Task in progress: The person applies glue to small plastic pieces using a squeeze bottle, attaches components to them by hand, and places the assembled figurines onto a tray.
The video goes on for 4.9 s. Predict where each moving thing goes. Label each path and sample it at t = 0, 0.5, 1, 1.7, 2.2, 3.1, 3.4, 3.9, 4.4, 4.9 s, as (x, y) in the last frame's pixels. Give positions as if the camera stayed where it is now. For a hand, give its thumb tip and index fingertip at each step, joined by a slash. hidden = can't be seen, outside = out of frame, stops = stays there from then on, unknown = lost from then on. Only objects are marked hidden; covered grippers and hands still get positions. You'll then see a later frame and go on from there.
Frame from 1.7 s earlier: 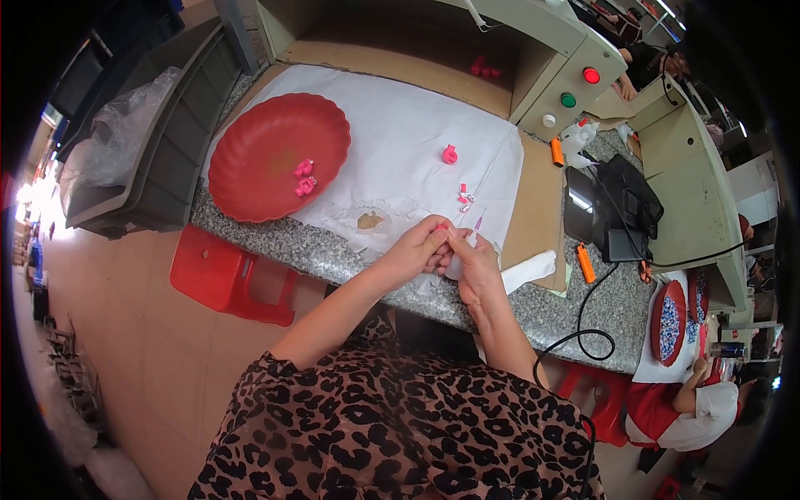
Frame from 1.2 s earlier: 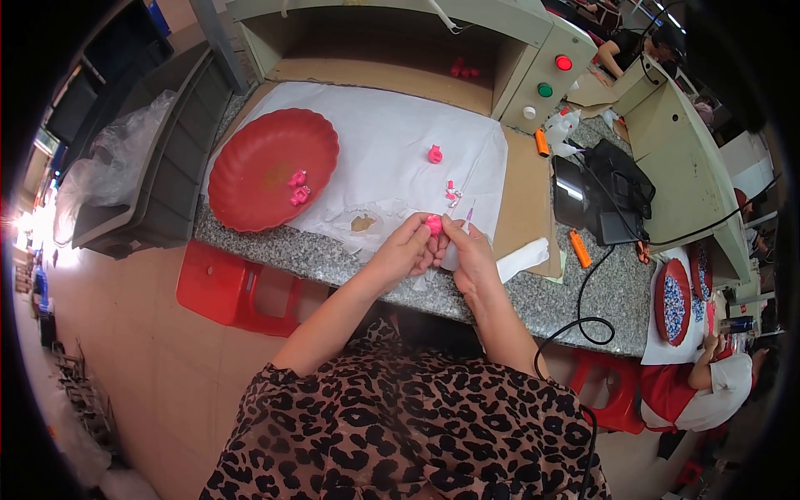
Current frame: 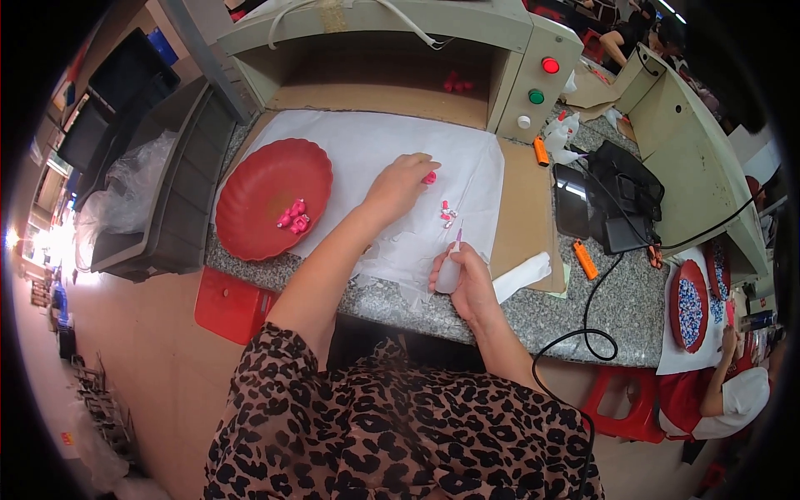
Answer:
translucent glue squeeze bottle: (450, 269) (473, 244) (485, 248) (474, 256) stops
pink plastic figurine: (429, 177) (415, 215) (419, 235) (419, 238) stops
left hand: (423, 181)/(431, 166) (412, 214)/(423, 216) (427, 246)/(424, 234) (427, 249)/(425, 236) (426, 250)/(425, 236) (420, 246)/(431, 235) (421, 246)/(431, 237) stops
right hand: (454, 255)/(448, 252) (484, 236)/(472, 225) (479, 245)/(484, 240) (465, 253)/(474, 251) (466, 252)/(475, 252) (474, 245)/(481, 243) (472, 247)/(480, 245) (471, 250)/(480, 250) stops

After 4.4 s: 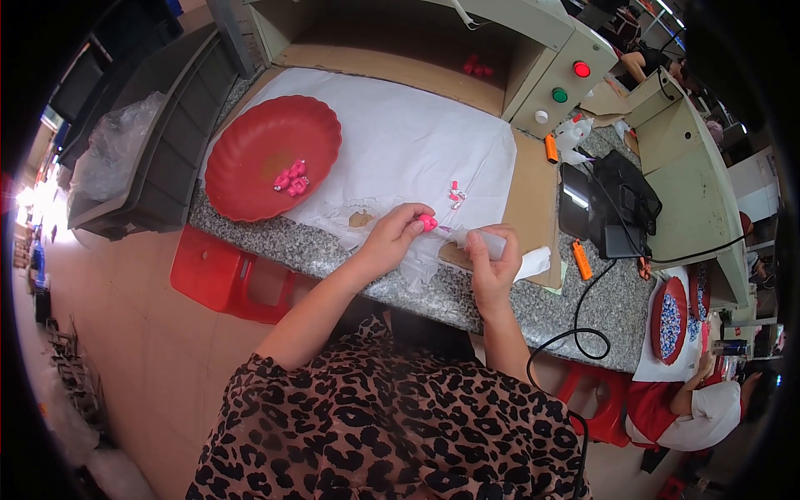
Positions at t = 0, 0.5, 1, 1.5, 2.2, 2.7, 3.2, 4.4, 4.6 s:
translucent glue squeeze bottle: (484, 241) (484, 241) (484, 241) (483, 239) (481, 239) (497, 224) (504, 222) (481, 231) (476, 232)
tiny pink and silver component: hidden hidden hidden hidden (456, 205) (456, 205) (456, 205) (450, 221) (445, 222)
right hand: (474, 238)/(484, 239) (475, 236)/(484, 239) (476, 235)/(484, 237) (474, 234)/(483, 238) (471, 236)/(480, 239) (508, 219)/(506, 214) (498, 211)/(495, 208) (457, 219)/(457, 217) (453, 222)/(452, 220)

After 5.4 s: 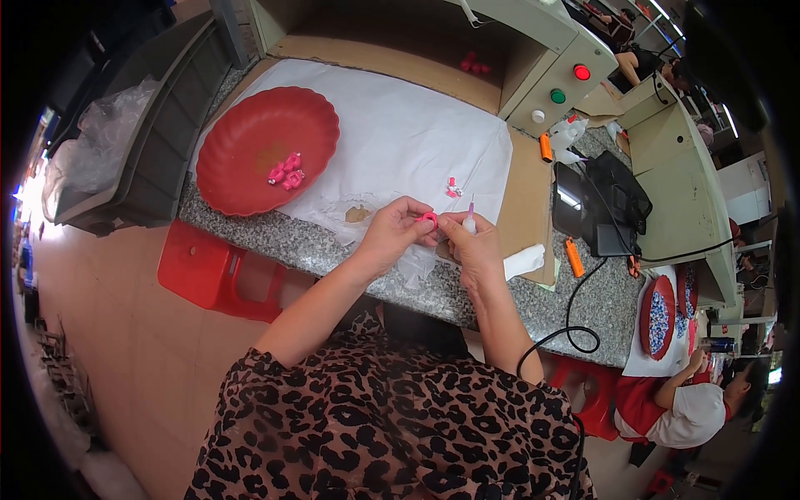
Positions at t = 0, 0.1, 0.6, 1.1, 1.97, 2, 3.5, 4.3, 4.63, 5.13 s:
translucent glue squeeze bottle: (466, 232) (465, 232) (461, 243) (454, 247) (452, 244) (451, 245) (521, 249) (544, 267) (541, 262) (529, 252)
pink plastic figurine: (429, 219) (430, 221) (438, 220) (432, 223) (434, 219) (433, 219) (292, 147) hidden hidden (287, 147)
bunch of pink plastic pieces: (474, 64) (474, 64) (474, 64) (474, 64) (474, 64) (474, 64) (474, 64) (457, 64) (450, 104) (419, 185)
left hand: (433, 222)/(434, 215) (431, 222)/(432, 215) (439, 223)/(450, 222) (439, 226)/(449, 230) (436, 217)/(446, 228) (436, 218)/(447, 229) (296, 156)/(294, 142) (475, 78)/(470, 68) (451, 112)/(441, 105) (421, 190)/(419, 167)
right hand: (445, 220)/(445, 219) (447, 219)/(446, 219) (455, 219)/(447, 222) (445, 224)/(438, 230) (445, 219)/(435, 229) (445, 219)/(435, 229) (513, 228)/(510, 236) (531, 256)/(529, 261) (529, 250)/(527, 254) (522, 232)/(515, 239)

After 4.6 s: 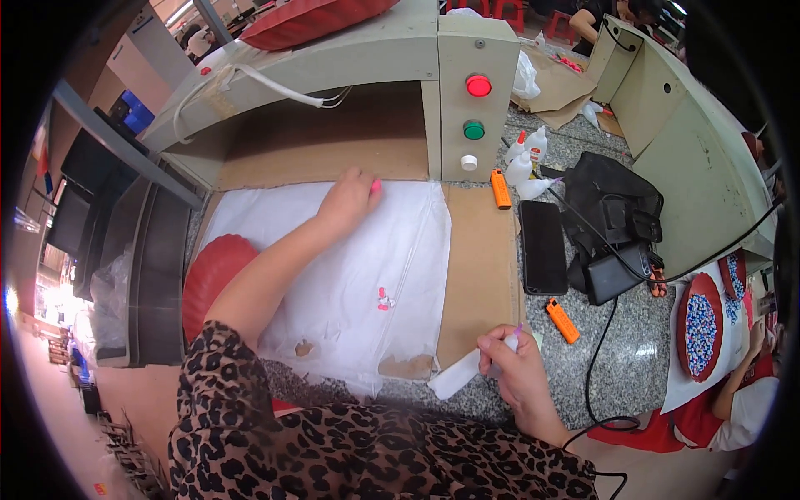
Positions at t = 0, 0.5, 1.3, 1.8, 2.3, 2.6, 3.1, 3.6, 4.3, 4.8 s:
translucent glue squeeze bottle: (505, 351) (487, 343) (420, 363) (423, 336) (428, 340) (424, 353) (417, 361) stops
bunch of pink plastic pieces: (372, 187) (346, 311) (340, 316) stops
pink plastic figurine: hidden hidden (328, 322) (351, 341) (361, 335) stops
left hand: (381, 194)/(371, 188) (356, 307)/(347, 285) (334, 330)/(329, 310) (346, 342)/(358, 334) (373, 347)/(368, 329) stops
right hand: (485, 343)/(486, 345) (470, 326)/(470, 331) (426, 354)/(420, 348) (430, 333)/(425, 324) (430, 336)/(430, 328) (421, 353)/(427, 343) (410, 362)/(419, 352) stops

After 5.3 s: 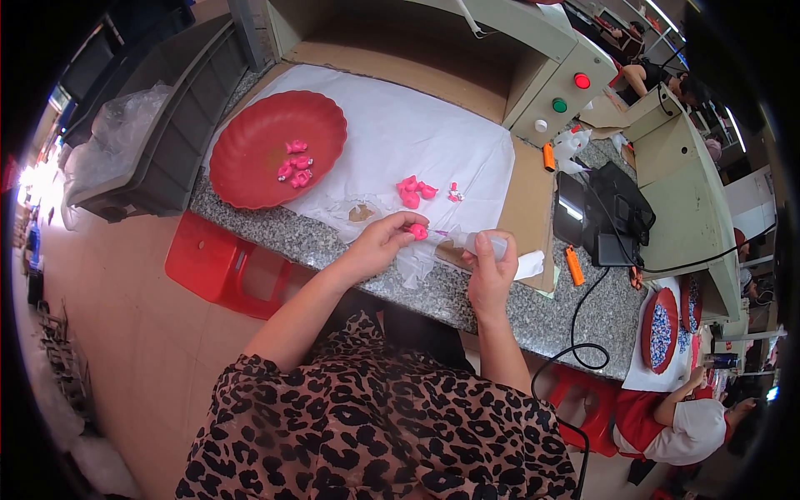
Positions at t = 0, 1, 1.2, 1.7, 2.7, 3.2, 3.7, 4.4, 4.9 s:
translucent glue squeeze bottle: (484, 244) (478, 248) (478, 250) (480, 248) (484, 244) (496, 229) (487, 194) (480, 191) (466, 239)
tiny pink and silver component: hidden hidden hidden (453, 194) (453, 194) (453, 194) (453, 194) (455, 192) (434, 227)

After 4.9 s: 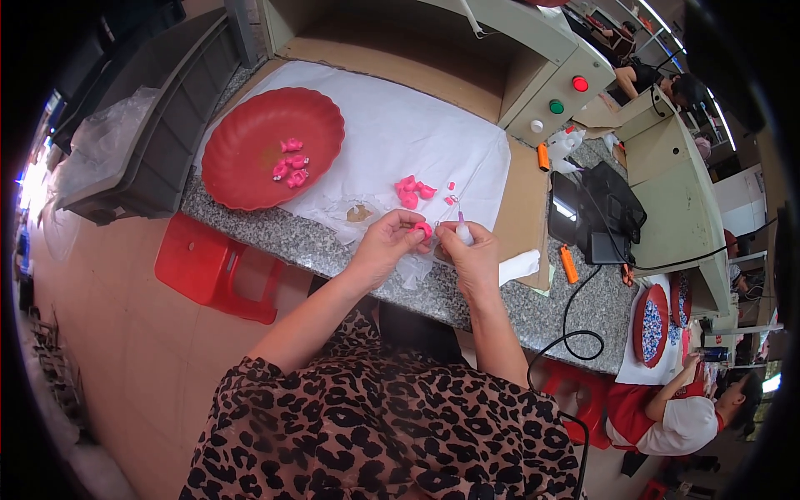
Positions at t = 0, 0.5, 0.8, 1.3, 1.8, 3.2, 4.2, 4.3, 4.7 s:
translucent glue squeeze bottle: (465, 239) (459, 243) (457, 244) (458, 251) (449, 262) stops
pink plastic figurine: (422, 231) (424, 232) (424, 233) (434, 236) (430, 239) (428, 236) (297, 157) (305, 159) (321, 162)
left hand: (423, 233)/(426, 224) (425, 236)/(427, 227) (425, 238)/(426, 228) (435, 243)/(440, 237) (436, 243)/(445, 245) (424, 235)/(438, 240) (300, 162)/(290, 150) (303, 163)/(291, 151) (375, 192)/(380, 170)
right hand: (442, 231)/(442, 230) (438, 236)/(439, 237) (438, 238)/(438, 241) (450, 231)/(444, 236) (445, 238)/(435, 245) (446, 233)/(435, 246) (446, 237)/(437, 252) stops

